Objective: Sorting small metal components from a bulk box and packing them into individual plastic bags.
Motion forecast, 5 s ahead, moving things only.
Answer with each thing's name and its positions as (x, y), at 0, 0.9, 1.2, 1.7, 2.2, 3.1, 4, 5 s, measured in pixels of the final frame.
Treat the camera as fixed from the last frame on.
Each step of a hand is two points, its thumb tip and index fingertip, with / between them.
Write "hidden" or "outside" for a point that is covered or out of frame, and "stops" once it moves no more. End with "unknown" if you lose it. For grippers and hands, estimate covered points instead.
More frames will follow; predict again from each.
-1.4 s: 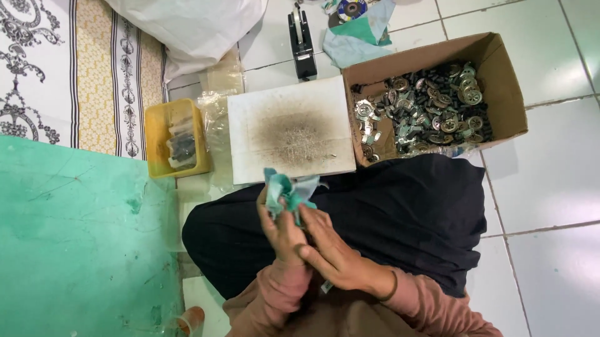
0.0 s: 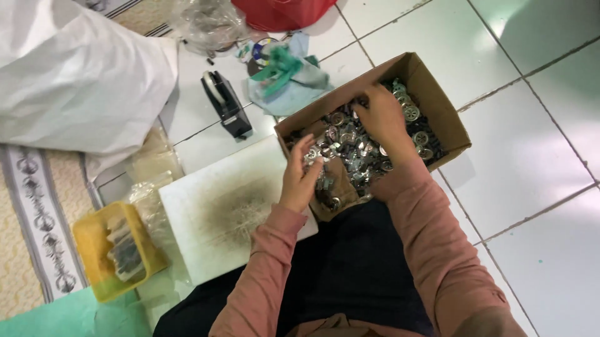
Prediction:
left hand: (322, 156)/(310, 133) (317, 151)/(314, 141) (314, 154)/(312, 143) (325, 157)/(327, 150) (311, 153)/(316, 151) (320, 152)/(320, 135) (315, 150)/(315, 138) (305, 143)/(321, 141)
right hand: (353, 108)/(356, 93) (347, 152)/(344, 131) (345, 158)/(342, 156) (351, 149)/(344, 136) (347, 166)/(354, 158) (392, 126)/(389, 100) (370, 135)/(367, 129) (342, 134)/(337, 130)

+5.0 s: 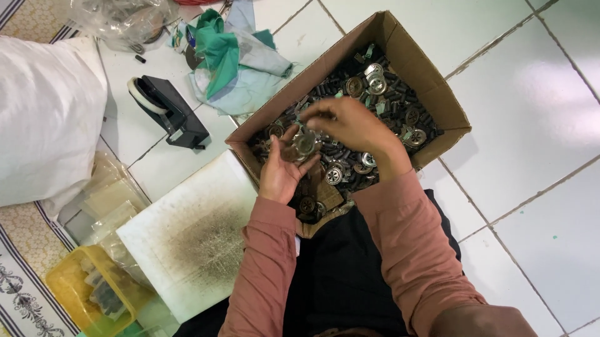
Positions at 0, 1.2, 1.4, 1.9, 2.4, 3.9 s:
round slotted metal disc: hidden (341, 100) (341, 100) (341, 100) (352, 95) hidden
left hand: (276, 136)/(295, 126) (294, 144)/(293, 129) (290, 142)/(293, 128) (291, 140)/(302, 130) (294, 143)/(298, 127) (288, 141)/(297, 124)
right hand: (313, 124)/(307, 118) (355, 113)/(352, 104) (355, 108)/(354, 100) (347, 110)/(344, 82) (348, 98)/(350, 84) (331, 129)/(339, 126)

